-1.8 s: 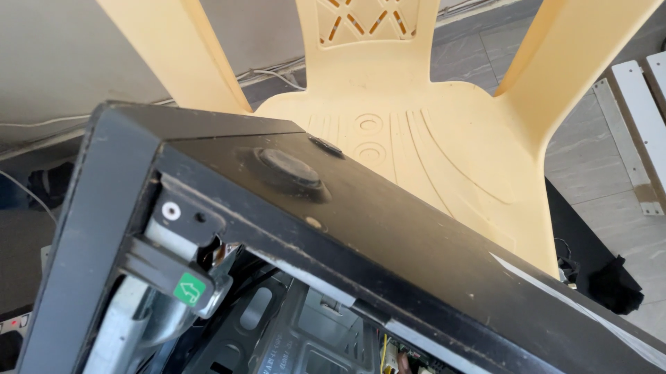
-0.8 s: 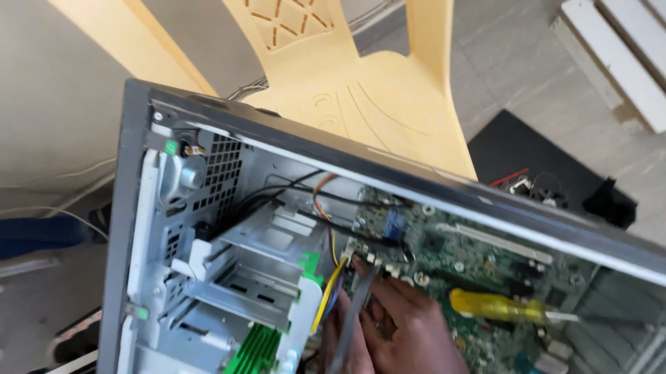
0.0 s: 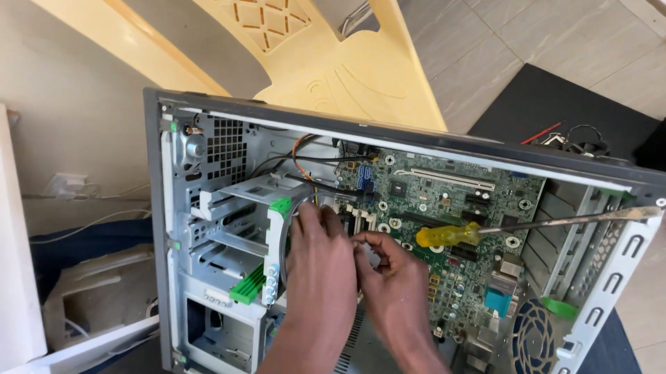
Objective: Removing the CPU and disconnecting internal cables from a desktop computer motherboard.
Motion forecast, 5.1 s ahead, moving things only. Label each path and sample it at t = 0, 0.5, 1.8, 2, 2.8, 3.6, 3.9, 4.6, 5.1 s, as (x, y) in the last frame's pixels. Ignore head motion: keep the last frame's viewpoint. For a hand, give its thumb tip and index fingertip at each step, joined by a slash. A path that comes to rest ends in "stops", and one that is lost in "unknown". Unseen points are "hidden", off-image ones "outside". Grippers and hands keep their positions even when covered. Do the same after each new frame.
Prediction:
left hand: (339, 249)/(324, 215) (321, 229)/(324, 227) (339, 234)/(329, 224) (338, 232)/(326, 222) (342, 227)/(324, 215) (327, 232)/(331, 242) (326, 218)/(324, 222) (328, 223)/(327, 230) (329, 232)/(327, 237)
right hand: (355, 251)/(349, 241) (362, 258)/(359, 238) (349, 224)/(347, 223) (346, 230)/(345, 231) (350, 232)/(344, 225) (347, 242)/(343, 233) (346, 239)/(345, 233) stops

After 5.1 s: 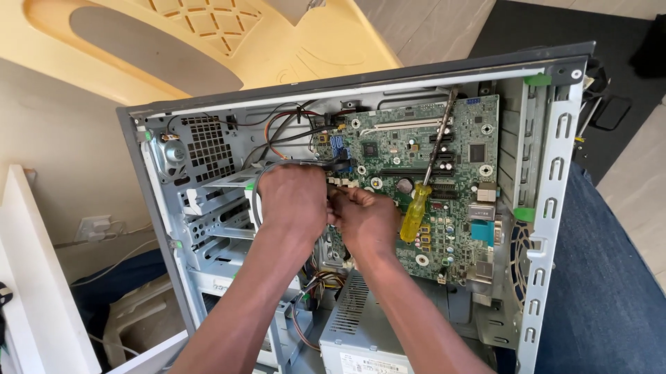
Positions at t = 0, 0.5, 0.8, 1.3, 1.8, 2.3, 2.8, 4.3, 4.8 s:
left hand: (312, 197)/(313, 203) (317, 208)/(312, 201) (318, 198)/(314, 202) (322, 209)/(314, 195) (321, 196)/(309, 185) (317, 207)/(316, 205) (312, 191)/(314, 199) (316, 180)/(311, 187) (313, 184)/(311, 190)

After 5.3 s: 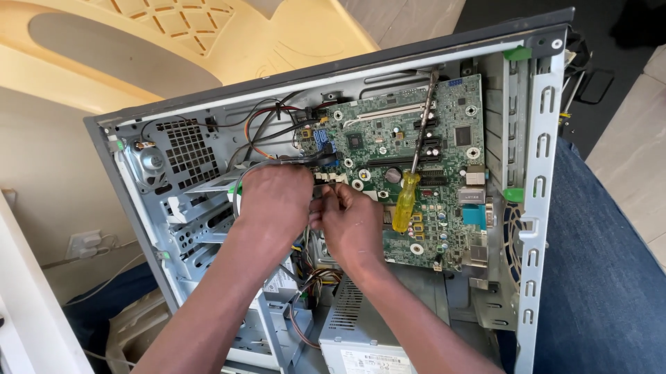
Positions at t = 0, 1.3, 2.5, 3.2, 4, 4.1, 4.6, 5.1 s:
left hand: (305, 201)/(296, 204) (299, 186)/(295, 186) (301, 185)/(296, 195) (299, 180)/(299, 192) (299, 197)/(298, 199) (297, 195)/(296, 198) (297, 194)/(297, 196) (300, 203)/(301, 203)

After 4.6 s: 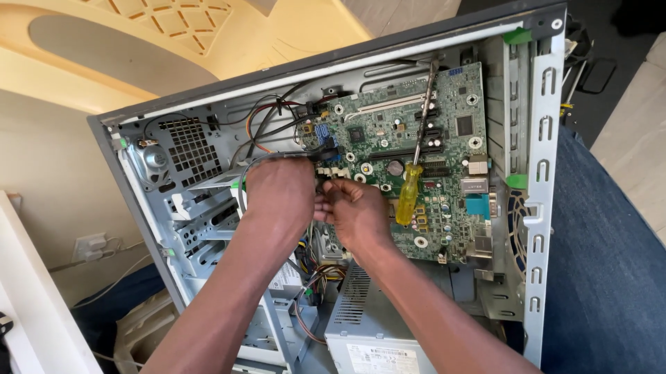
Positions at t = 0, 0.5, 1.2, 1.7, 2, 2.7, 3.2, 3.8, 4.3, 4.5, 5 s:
yellow and purple power cable with white connector: hidden hidden hidden hidden hidden hidden (310, 222) (323, 286) (330, 293) (341, 278) (328, 275)
small flat metal blade: hidden hidden hidden hidden hidden hidden hidden (319, 221) (315, 221) (320, 214) (301, 208)
left hand: (300, 193)/(300, 195) (303, 202)/(304, 202) (294, 182)/(297, 191) (299, 183)/(298, 188) (301, 188)/(298, 193) (323, 222)/(302, 182) (313, 264)/(286, 226) (303, 314)/(302, 302) (316, 315)/(309, 296) (326, 294)/(327, 280) (405, 245)/(406, 196)
right hand: (329, 185)/(318, 188) (330, 188)/(320, 189) (325, 189)/(316, 186) (328, 190)/(316, 197) (327, 191)/(312, 187) (328, 205)/(319, 189) (313, 223)/(308, 228) (320, 228)/(323, 234) (314, 228)/(319, 233) (320, 222)/(321, 227) (306, 218)/(307, 225)

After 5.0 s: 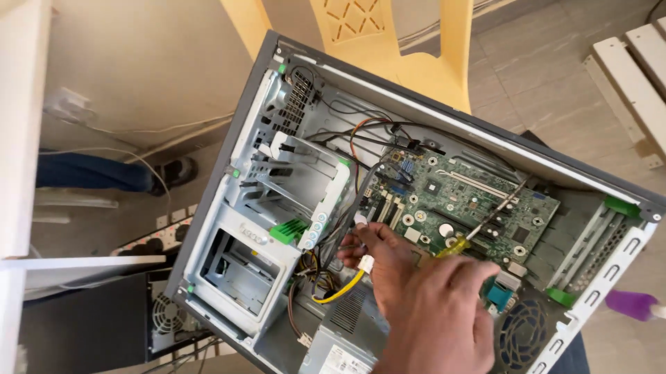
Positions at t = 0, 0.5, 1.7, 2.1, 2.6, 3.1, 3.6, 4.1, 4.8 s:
yellow and purple power cable with white connector: (349, 286) (359, 278) (383, 231) stops
left hand: (473, 302)/(493, 267) (383, 334)/(388, 313) (366, 238)/(375, 196) (361, 237)/(373, 200) (377, 236)/(369, 204) (384, 211)/(364, 206) (367, 191)/(361, 212) (373, 188)/(378, 220) (399, 211)/(381, 211)
right hand: (359, 229)/(355, 235) (378, 240)/(367, 246) (377, 221)/(367, 222) (378, 220)/(368, 223) (377, 217)/(367, 217) (374, 212)/(365, 215) (376, 210)/(363, 213) stops

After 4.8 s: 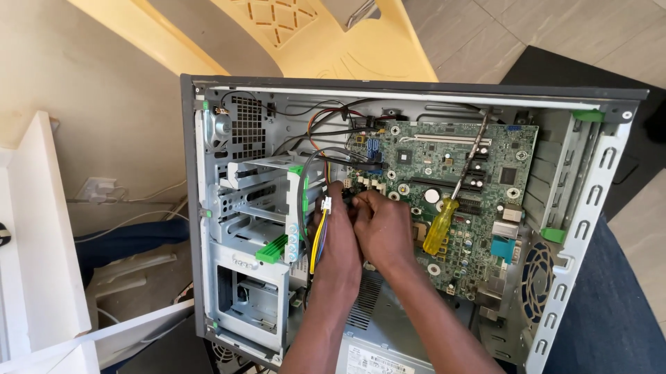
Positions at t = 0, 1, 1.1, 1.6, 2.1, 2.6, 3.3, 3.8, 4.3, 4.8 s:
left hand: (373, 201)/(364, 203) (350, 218)/(342, 184) (348, 219)/(342, 187) (349, 221)/(346, 189) (352, 215)/(347, 195) (350, 215)/(351, 189) (350, 215)/(351, 191) (350, 216)/(348, 197) (353, 215)/(348, 198) (346, 223)/(338, 186)
right hand: (360, 203)/(350, 204) (370, 212)/(362, 206) (370, 212)/(365, 203) (378, 213)/(361, 208) (368, 210)/(363, 204) (363, 213)/(360, 203) (371, 212)/(358, 205) (365, 212)/(359, 207) (366, 211)/(357, 206) (374, 225)/(369, 208)

